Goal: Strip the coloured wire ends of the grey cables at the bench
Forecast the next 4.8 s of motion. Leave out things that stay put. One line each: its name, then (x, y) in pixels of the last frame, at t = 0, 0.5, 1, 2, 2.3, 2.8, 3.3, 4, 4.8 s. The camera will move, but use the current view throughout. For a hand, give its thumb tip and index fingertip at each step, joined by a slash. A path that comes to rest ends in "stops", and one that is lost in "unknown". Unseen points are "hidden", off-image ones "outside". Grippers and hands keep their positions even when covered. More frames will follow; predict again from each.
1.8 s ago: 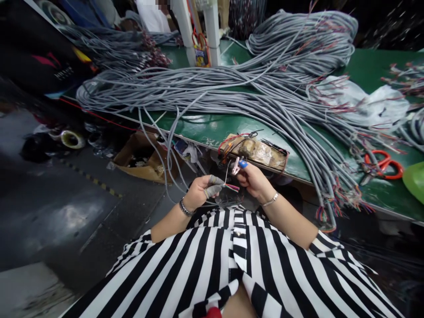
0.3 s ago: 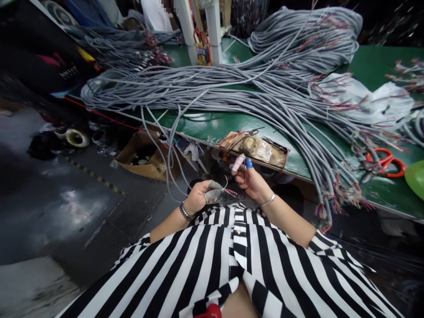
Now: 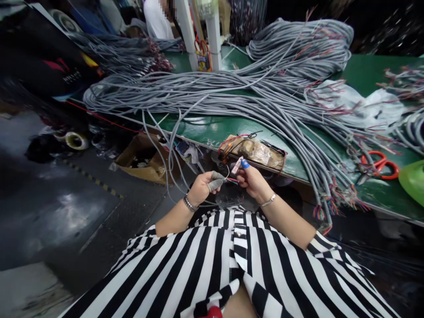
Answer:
grey cable with coloured wire ends: (223, 180) (230, 175) (223, 196) hidden hidden hidden hidden hidden hidden
grey cable with coloured wire ends: hidden hidden hidden (292, 135) (299, 118) (195, 139) (197, 215) (212, 193) (223, 202)
left hand: (224, 181)/(223, 181) (232, 177)/(229, 178) (224, 196)/(223, 197) (283, 142)/(290, 137) (291, 123)/(295, 119) (198, 155)/(204, 157) (184, 221)/(181, 223) (213, 188)/(215, 188) (222, 207)/(221, 208)
right hand: (241, 159)/(237, 168) (242, 157)/(235, 167) (248, 161)/(239, 168) (236, 192)/(237, 196) (238, 194)/(240, 197) (240, 189)/(235, 185) (226, 195)/(222, 186) (218, 202)/(221, 200) (229, 190)/(230, 190)

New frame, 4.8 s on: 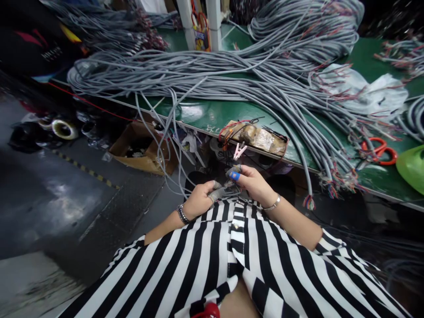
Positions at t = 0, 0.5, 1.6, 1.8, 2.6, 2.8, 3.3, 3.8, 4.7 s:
grey cable with coloured wire ends: (224, 187) (219, 180) (219, 190) (223, 193) (219, 187) (220, 192) (215, 190) (217, 185) (224, 185)
left hand: (223, 193)/(221, 194) (218, 185)/(215, 181) (223, 198)/(222, 196) (222, 196)/(223, 195) (219, 187)/(219, 184) (218, 193)/(218, 190) (211, 190)/(214, 190) (214, 187)/(214, 185) (222, 186)/(223, 187)
right hand: (231, 174)/(231, 176) (230, 183)/(233, 184) (222, 186)/(230, 186) (230, 174)/(239, 179) (226, 193)/(231, 192) (227, 181)/(233, 185) (226, 191)/(220, 191) (242, 168)/(240, 183) (242, 178)/(241, 187)

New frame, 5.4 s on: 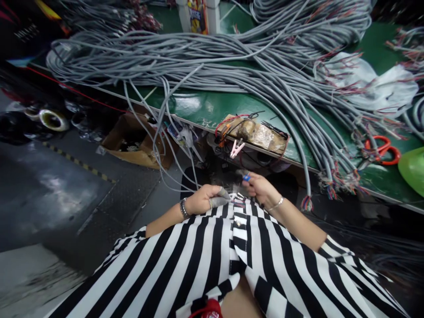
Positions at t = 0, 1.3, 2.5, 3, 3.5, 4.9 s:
grey cable with coloured wire ends: (227, 199) (219, 195) (229, 161) (218, 173) (223, 162) (224, 179)
left hand: (227, 200)/(227, 200) (220, 194)/(218, 197) (230, 162)/(229, 163) (219, 174)/(218, 175) (222, 165)/(221, 164) (222, 180)/(222, 178)
right hand: (242, 179)/(244, 180) (228, 187)/(231, 193) (244, 139)/(237, 151) (248, 143)/(238, 155) (242, 149)/(235, 159) (236, 162)/(241, 165)

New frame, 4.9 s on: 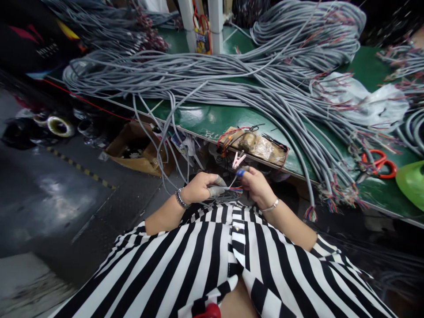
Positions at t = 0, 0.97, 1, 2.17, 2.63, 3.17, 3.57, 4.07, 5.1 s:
grey cable with coloured wire ends: (226, 189) (229, 170) (229, 170) hidden hidden hidden hidden hidden hidden
grey cable with coloured wire ends: (311, 197) (311, 197) (311, 197) (312, 189) (387, 84) (250, 165) (213, 186) (224, 189) (229, 196)
left hand: (224, 190)/(224, 188) (232, 173)/(229, 172) (232, 173)/(229, 172) (310, 195)/(315, 193) (408, 84)/(398, 82) unknown
right hand: (238, 172)/(242, 175) (245, 153)/(237, 164) (245, 153)/(237, 164) unknown

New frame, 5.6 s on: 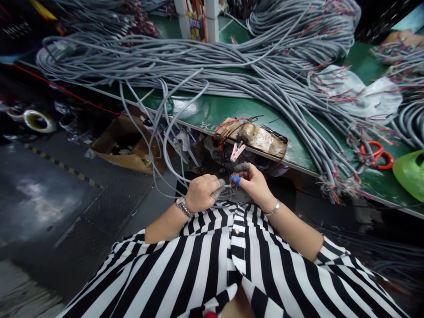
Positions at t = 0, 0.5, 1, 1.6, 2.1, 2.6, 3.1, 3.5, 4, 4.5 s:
grey cable with coloured wire ends: (225, 186) (222, 186) (217, 181) (218, 198) (227, 188) (221, 179) (227, 162) (229, 164) (221, 182) (219, 187)
left hand: (218, 188)/(220, 189) (217, 185)/(219, 183) (214, 183)/(217, 184) (217, 197)/(218, 195) (226, 191)/(227, 188) (221, 181)/(223, 176) (227, 164)/(227, 161) (229, 167)/(228, 164) (222, 186)/(222, 181) (219, 189)/(220, 184)
right hand: (232, 178)/(238, 171) (231, 188)/(229, 184) (227, 187)/(227, 169) (254, 168)/(255, 176) (234, 185)/(239, 188) (244, 155)/(243, 167) (243, 140)/(238, 155) (244, 141)/(237, 156) (241, 158)/(238, 172) (238, 162)/(239, 173)

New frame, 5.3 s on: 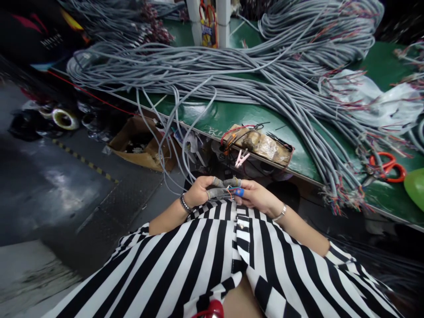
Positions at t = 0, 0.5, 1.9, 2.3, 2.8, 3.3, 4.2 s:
grey cable with coloured wire ends: (224, 190) (222, 181) (230, 180) (227, 189) (227, 191) (225, 174) (232, 173)
left hand: (224, 194)/(224, 190) (221, 183)/(222, 179) (231, 183)/(230, 180) (226, 193)/(227, 187) (228, 194)/(227, 189) (224, 178)/(224, 172) (230, 176)/(230, 170)
right hand: (233, 190)/(226, 189) (250, 167)/(250, 173) (254, 151)/(241, 162) (238, 182)/(241, 186) (230, 185)/(237, 189) (244, 157)/(240, 166) unknown

